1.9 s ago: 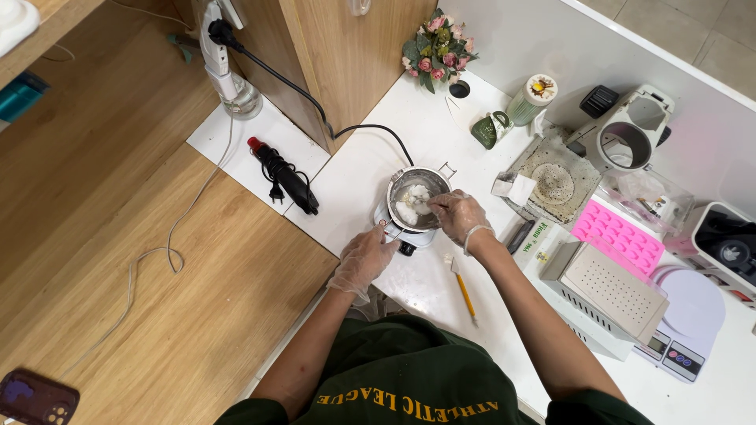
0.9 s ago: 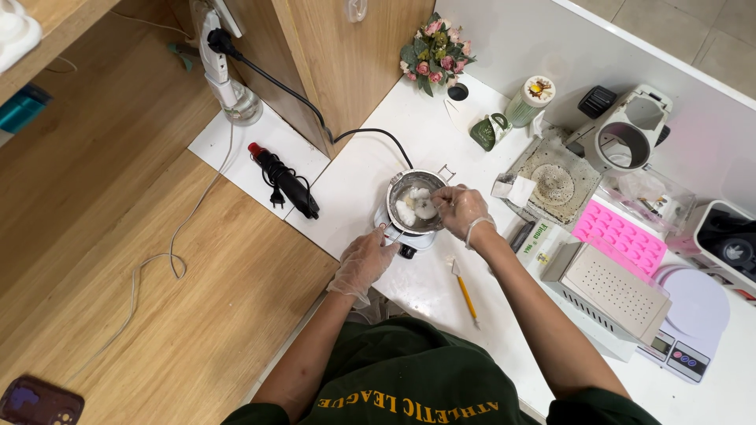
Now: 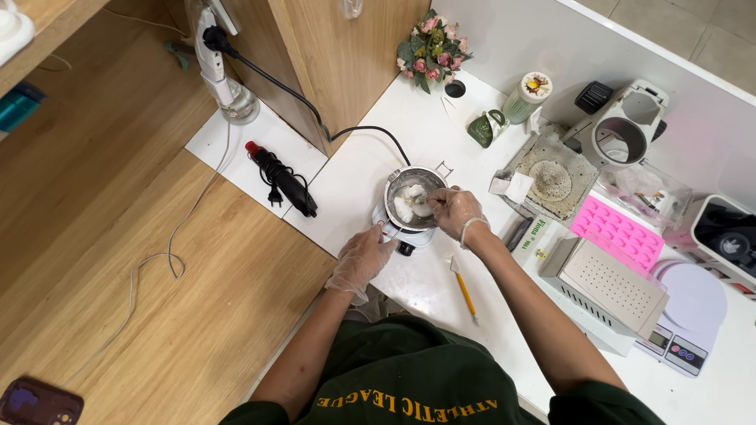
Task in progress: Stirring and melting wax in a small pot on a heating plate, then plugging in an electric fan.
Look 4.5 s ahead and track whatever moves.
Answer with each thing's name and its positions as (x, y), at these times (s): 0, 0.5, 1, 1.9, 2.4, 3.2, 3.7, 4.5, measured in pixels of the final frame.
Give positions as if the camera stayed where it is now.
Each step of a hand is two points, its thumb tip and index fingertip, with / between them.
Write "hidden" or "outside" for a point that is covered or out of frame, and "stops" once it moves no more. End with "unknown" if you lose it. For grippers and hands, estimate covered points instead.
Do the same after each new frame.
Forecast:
small gold stirring spoon: (425, 198) (429, 197) (427, 196) (427, 187) (429, 197) (444, 211) (444, 211) (434, 216)
left hand: (396, 242)/(377, 226) (395, 243)/(377, 226) (396, 243)/(379, 227) (395, 242)/(376, 228) (396, 241)/(378, 225) (362, 253)/(345, 248) (351, 274)/(338, 273) (374, 263)/(363, 231)
right hand: (432, 204)/(430, 200) (441, 201)/(438, 197) (437, 200)/(434, 196) (439, 189)/(435, 187) (436, 197)/(440, 199) (407, 251)/(402, 260) (406, 254)/(405, 261) (450, 206)/(448, 206)

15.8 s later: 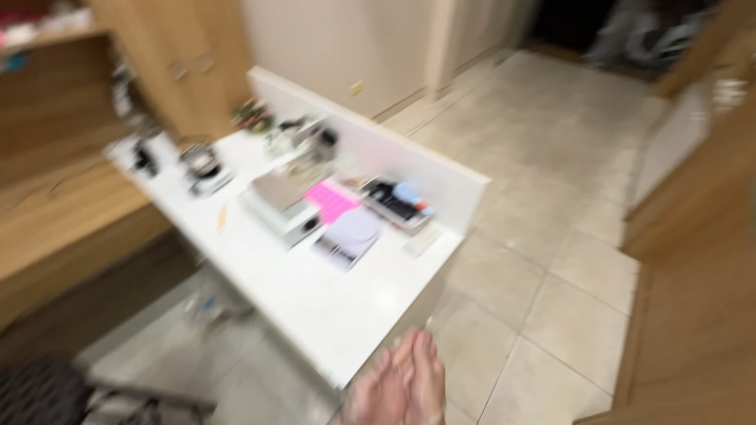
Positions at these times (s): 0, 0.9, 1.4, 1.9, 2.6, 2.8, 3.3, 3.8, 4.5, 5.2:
small gold stirring spoon: hidden (186, 165) (186, 165) (186, 165) (199, 155) (202, 156) (195, 163) (193, 162) stops

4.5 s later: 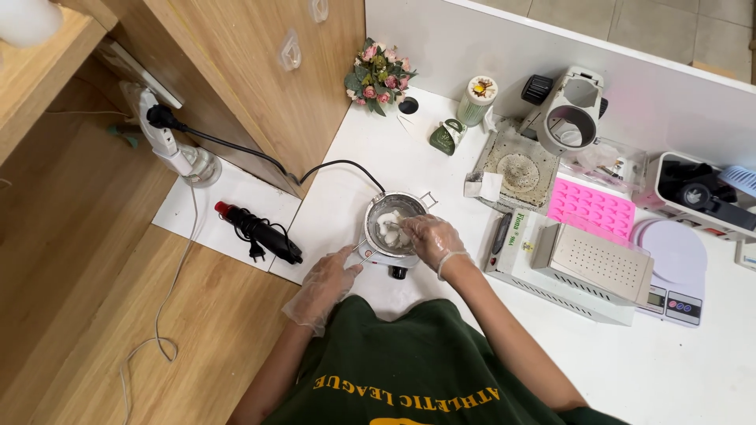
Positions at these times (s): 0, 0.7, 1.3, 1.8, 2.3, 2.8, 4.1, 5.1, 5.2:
small gold stirring spoon: (400, 227) (398, 232) (397, 229) (413, 215) (408, 224) (405, 226) (400, 229) stops
right hand: (405, 229)/(401, 224) (407, 240)/(395, 230) (412, 238)/(399, 229) (424, 217)/(420, 214) (433, 214)/(425, 217) (415, 227)/(412, 223) (412, 234)/(404, 228) (400, 235)/(399, 232) (400, 235)/(398, 232)

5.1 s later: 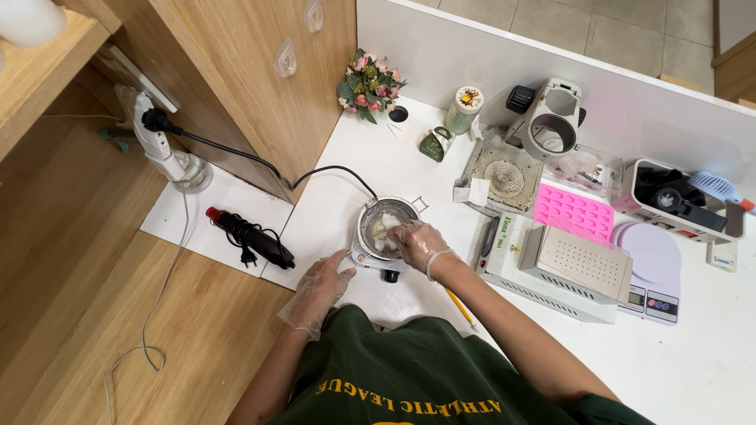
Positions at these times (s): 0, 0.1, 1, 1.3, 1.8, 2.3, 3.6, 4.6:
small gold stirring spoon: (391, 234) (391, 233) (424, 220) (407, 226) (398, 232) (398, 237) (395, 225) (404, 221)
right hand: (394, 237)/(392, 234) (393, 237)/(391, 234) (443, 215)/(438, 215) (422, 228)/(415, 224) (408, 237)/(407, 234) (412, 241)/(408, 237) (403, 231)/(396, 223) (421, 214)/(416, 216)

